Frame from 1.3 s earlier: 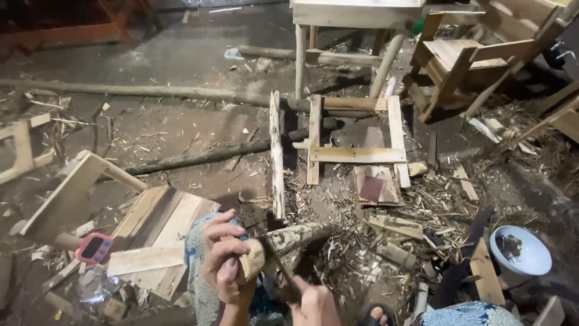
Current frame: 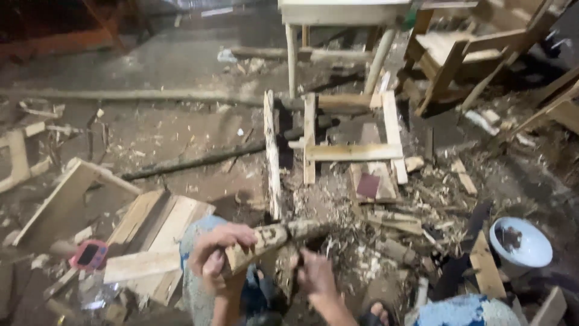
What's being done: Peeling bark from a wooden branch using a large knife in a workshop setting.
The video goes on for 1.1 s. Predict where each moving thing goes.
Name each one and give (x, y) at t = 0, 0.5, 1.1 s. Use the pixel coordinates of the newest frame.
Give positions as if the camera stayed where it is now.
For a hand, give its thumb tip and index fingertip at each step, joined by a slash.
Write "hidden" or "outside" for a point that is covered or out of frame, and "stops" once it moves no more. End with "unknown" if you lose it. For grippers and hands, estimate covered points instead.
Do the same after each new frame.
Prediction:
partly peeled wooden branch: (274, 237) (274, 230) (264, 205)
large dark knife: (293, 243) (293, 236) (345, 230)
left hand: (221, 255)/(233, 244) (225, 248)/(236, 240) (245, 201)/(196, 174)
right hand: (297, 262)/(293, 265) (301, 256)/(297, 264) (340, 248)/(335, 255)

